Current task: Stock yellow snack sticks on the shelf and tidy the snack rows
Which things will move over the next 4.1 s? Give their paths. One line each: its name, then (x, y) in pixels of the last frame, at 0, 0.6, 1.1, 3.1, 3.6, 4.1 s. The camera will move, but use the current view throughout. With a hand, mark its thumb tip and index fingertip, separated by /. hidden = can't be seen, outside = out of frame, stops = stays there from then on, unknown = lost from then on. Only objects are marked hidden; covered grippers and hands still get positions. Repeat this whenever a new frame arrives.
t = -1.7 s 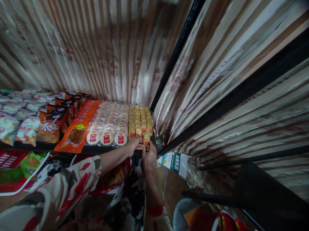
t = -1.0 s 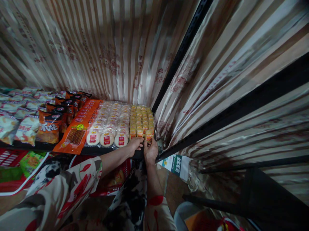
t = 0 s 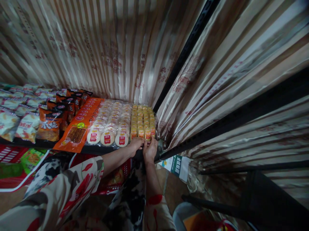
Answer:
left hand: (144, 141)/(147, 141) (143, 148)/(145, 147) (135, 154)/(135, 155) unknown
right hand: (147, 141)/(151, 135) (145, 147)/(146, 140) (134, 155)/(133, 149) unknown

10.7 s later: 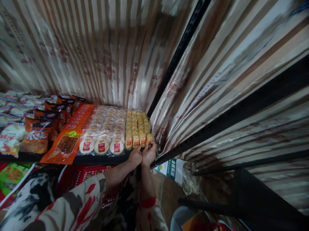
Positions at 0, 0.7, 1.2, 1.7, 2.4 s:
left hand: (141, 154)/(142, 146) (142, 153)/(142, 145) (142, 154)/(143, 147) (144, 155)/(145, 158) (114, 180)/(120, 179)
right hand: (148, 144)/(149, 142) (147, 148)/(149, 141) (146, 149)/(147, 141) (147, 153)/(147, 145) (119, 176)/(114, 174)

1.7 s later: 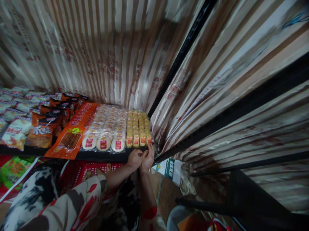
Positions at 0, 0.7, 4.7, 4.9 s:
left hand: (144, 153)/(145, 156) (115, 176)/(120, 176) (98, 180)/(99, 177) unknown
right hand: (147, 151)/(147, 144) (119, 173)/(114, 170) unknown

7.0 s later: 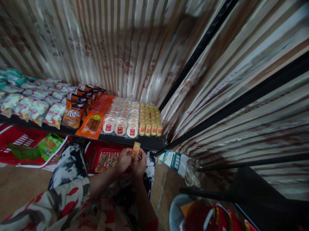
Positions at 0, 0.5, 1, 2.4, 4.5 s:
yellow snack stick pack: (136, 150) (148, 143) (155, 140) (143, 133) (142, 133)
left hand: (130, 153)/(134, 152) (142, 148)/(146, 146) (152, 144)/(154, 144) (143, 138)/(143, 135) unknown
right hand: (138, 153)/(139, 149) (148, 148)/(150, 143) (154, 145)/(157, 139) (145, 139)/(147, 133) unknown

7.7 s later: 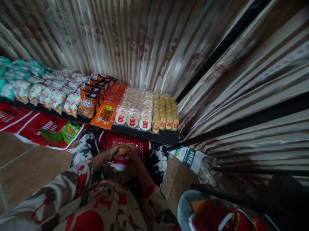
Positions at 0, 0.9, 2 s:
yellow snack stick pack: (122, 151) (125, 149) (146, 141)
left hand: (125, 146)/(125, 151) (123, 139)/(126, 155) (146, 144)/(143, 148)
right hand: (126, 151)/(123, 146) (126, 154)/(125, 147) (145, 146)/(148, 143)

